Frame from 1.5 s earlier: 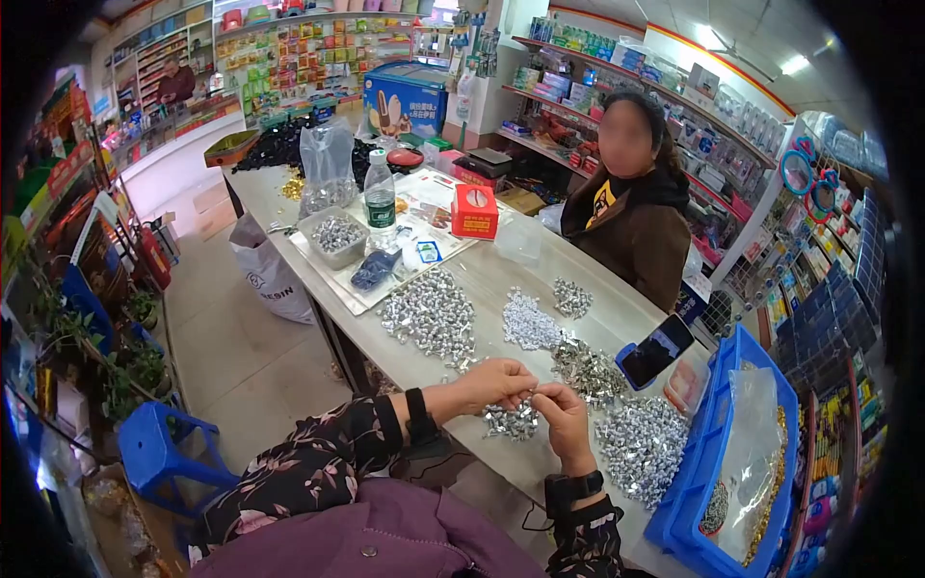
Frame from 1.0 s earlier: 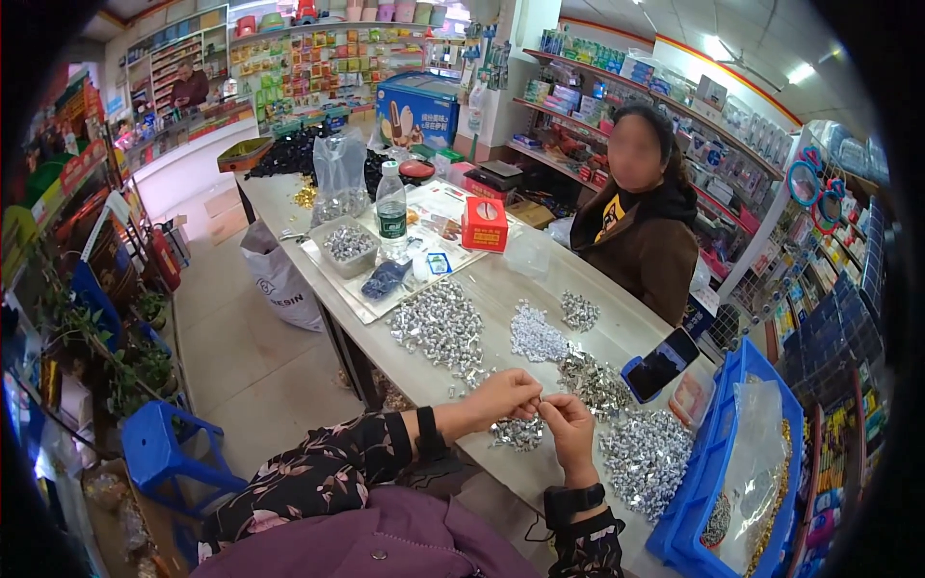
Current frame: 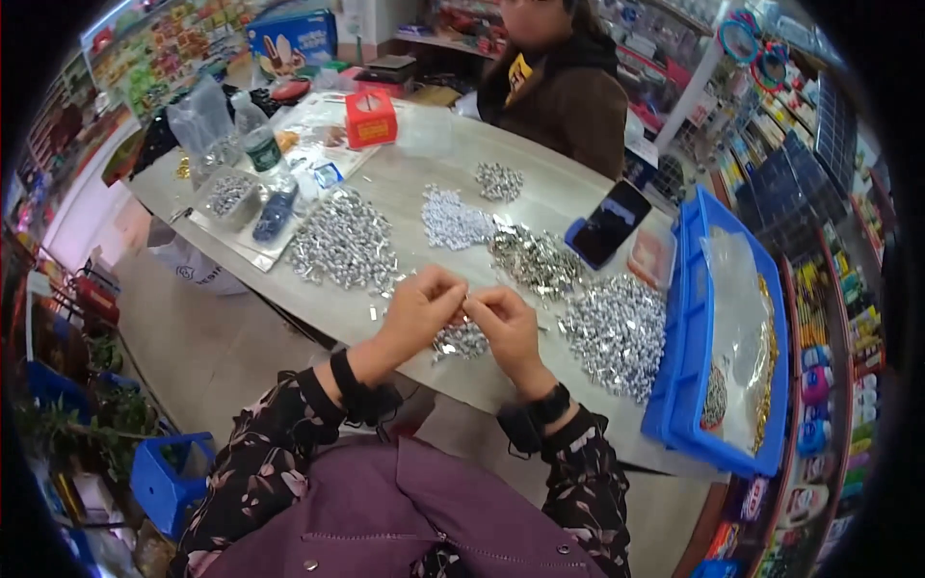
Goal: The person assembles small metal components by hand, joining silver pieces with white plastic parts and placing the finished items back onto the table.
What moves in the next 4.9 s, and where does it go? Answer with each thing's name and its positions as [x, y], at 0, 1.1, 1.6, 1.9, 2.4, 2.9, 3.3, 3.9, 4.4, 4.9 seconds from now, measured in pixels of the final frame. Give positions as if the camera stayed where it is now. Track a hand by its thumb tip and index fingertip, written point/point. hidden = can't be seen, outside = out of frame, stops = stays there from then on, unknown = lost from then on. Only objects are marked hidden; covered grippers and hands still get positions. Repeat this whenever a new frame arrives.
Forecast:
left hand: [465, 292]/[464, 297] [472, 290]/[473, 294] [461, 282]/[467, 287] [458, 286]/[462, 289] [456, 288]/[459, 290] [441, 259]/[444, 258] [445, 253]/[446, 246] [454, 251]/[450, 245] stops
right hand: [471, 306]/[473, 302] [486, 291]/[484, 294] [489, 296]/[485, 294] [479, 302]/[476, 297] [473, 301]/[471, 300] [594, 306]/[599, 302] [532, 315]/[536, 307] [496, 289]/[503, 289] [497, 288]/[502, 287] [494, 284]/[495, 277]

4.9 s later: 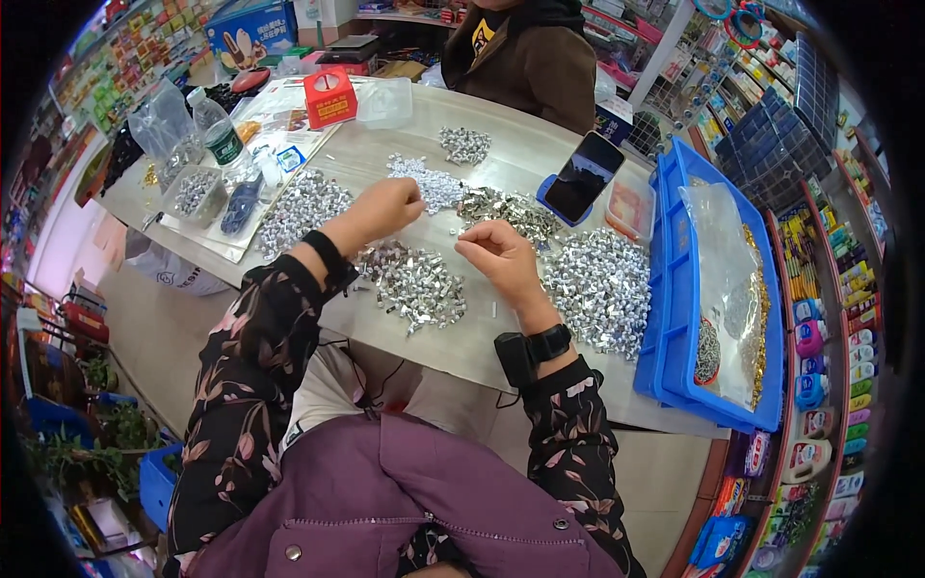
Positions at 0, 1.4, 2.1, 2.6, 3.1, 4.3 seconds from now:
small silver metal piece: [457, 238] [440, 265] hidden hidden hidden hidden
left hand: [423, 212]/[414, 210] [440, 266]/[432, 267] [426, 254]/[419, 251] [450, 234]/[450, 228] [448, 233]/[447, 225] [424, 242]/[429, 247]
right hand: [465, 245]/[465, 238] [440, 276]/[437, 267] [498, 254]/[502, 251] [475, 242]/[476, 230] [478, 240]/[483, 241] [447, 260]/[438, 255]

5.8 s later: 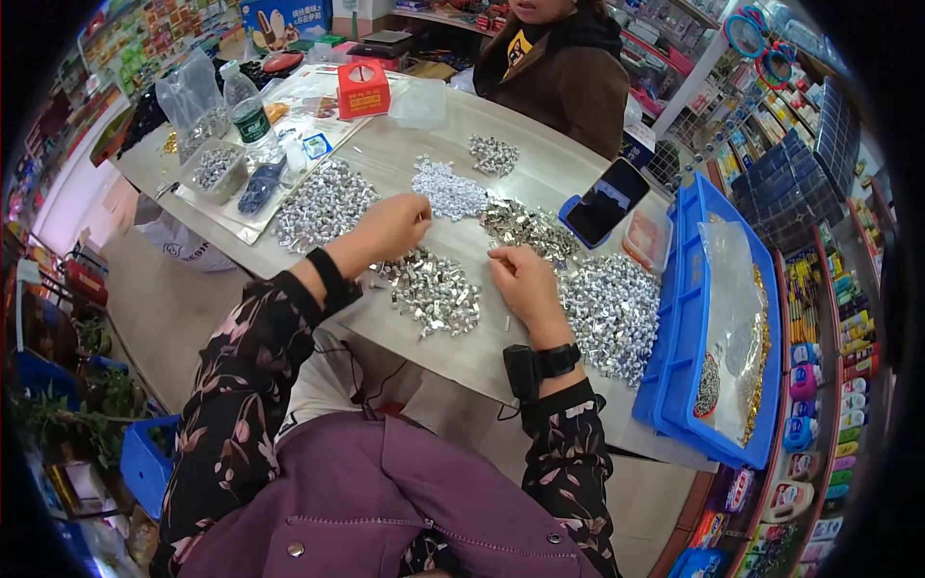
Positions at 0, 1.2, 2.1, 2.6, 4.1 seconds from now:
small silver metal piece: hidden [490, 253] [488, 251] [451, 268] hidden
left hand: [429, 226]/[423, 222] [424, 213]/[422, 211] [435, 258]/[442, 256] [437, 259]/[444, 261] [434, 231]/[436, 228]
right hand: [496, 266]/[499, 254] [492, 258]/[495, 258] [497, 256]/[492, 252] [462, 279]/[459, 273] [497, 260]/[500, 257]

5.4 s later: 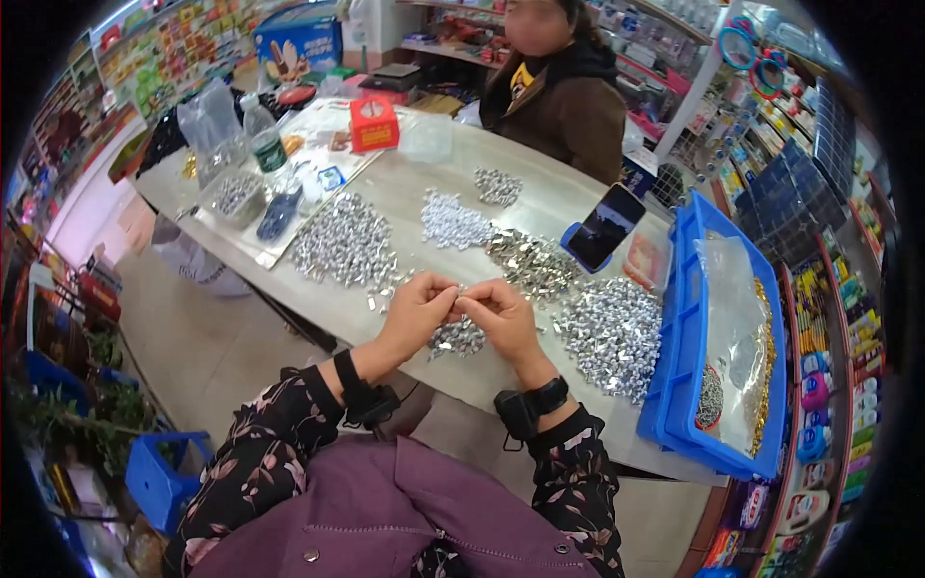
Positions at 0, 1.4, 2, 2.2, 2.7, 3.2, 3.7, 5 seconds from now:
small silver metal piece: hidden hidden hidden [521, 278] [470, 288] [464, 293] hidden hidden
left hand: [452, 288]/[452, 288] [424, 239]/[421, 238] [419, 236]/[415, 234] [443, 241]/[437, 242] [464, 276]/[466, 279] [464, 289]/[460, 290] [476, 290]/[468, 291] [427, 287]/[420, 282]
right hand: [464, 301]/[464, 294] [499, 291]/[504, 287] [512, 285]/[514, 286] [523, 285]/[525, 283] [478, 297]/[475, 293] [472, 300]/[470, 294] [478, 298]/[474, 295] [506, 295]/[509, 286]

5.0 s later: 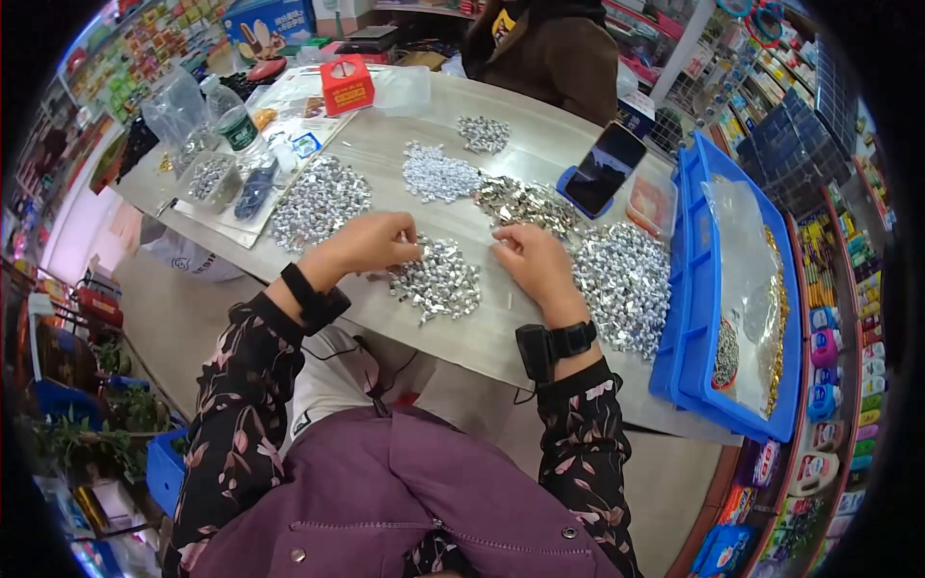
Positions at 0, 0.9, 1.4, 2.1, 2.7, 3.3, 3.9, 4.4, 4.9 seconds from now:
small silver metal piece: hidden [505, 225] [487, 222] [483, 230] hidden hidden hidden hidden hidden
left hand: [414, 244]/[406, 239] [448, 196]/[445, 198] [477, 211]/[481, 217] [476, 221]/[475, 228] [474, 240]/[464, 227] [477, 241]/[467, 234] [458, 239]/[454, 241] [424, 222]/[419, 216] [431, 198]/[432, 196]
right hand: [501, 246]/[503, 236] [509, 229]/[510, 229] [501, 231]/[498, 226] [491, 237]/[492, 238] [480, 246]/[475, 235] [476, 245]/[473, 241] [467, 250]/[461, 243] [509, 243]/[514, 236] [499, 244]/[511, 242]

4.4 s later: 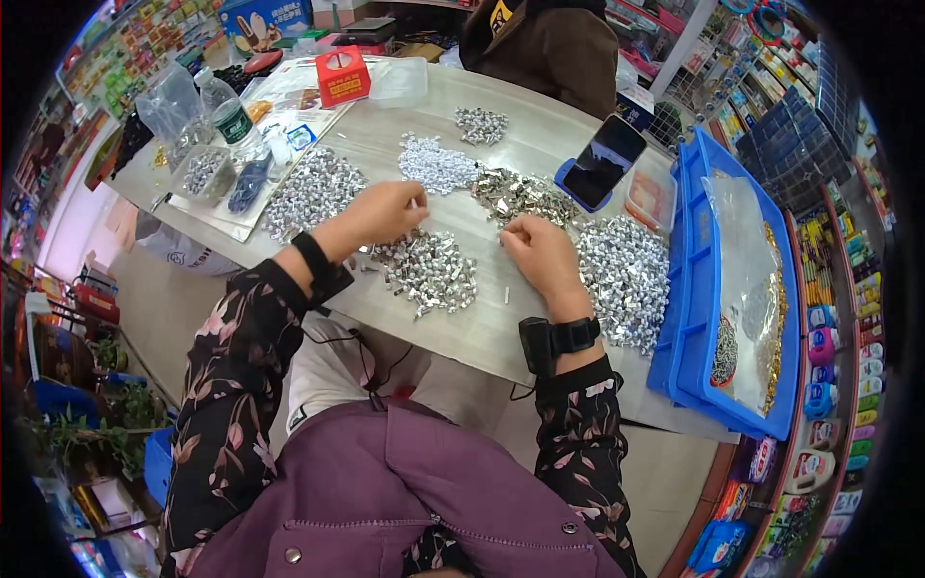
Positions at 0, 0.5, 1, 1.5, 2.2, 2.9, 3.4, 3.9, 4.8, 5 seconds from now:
small silver metal piece: hidden hidden [503, 226] [453, 245] [450, 242] hidden hidden hidden hidden hidden
left hand: [421, 215]/[416, 209] [428, 190]/[429, 189] [425, 191]/[420, 191] [441, 233]/[444, 237] [444, 232]/[445, 234] [464, 249]/[454, 241] [444, 195]/[442, 189] [437, 192]/[437, 192] [441, 231]/[442, 240] [437, 229]/[440, 236]
right hand: [507, 236]/[512, 229] [496, 237]/[510, 235] [507, 230]/[510, 231] [462, 255]/[459, 250] [461, 249]/[461, 242] [463, 251]/[461, 248] [512, 224]/[516, 222] [494, 237]/[501, 232] [457, 256]/[454, 245] [456, 253]/[455, 247]

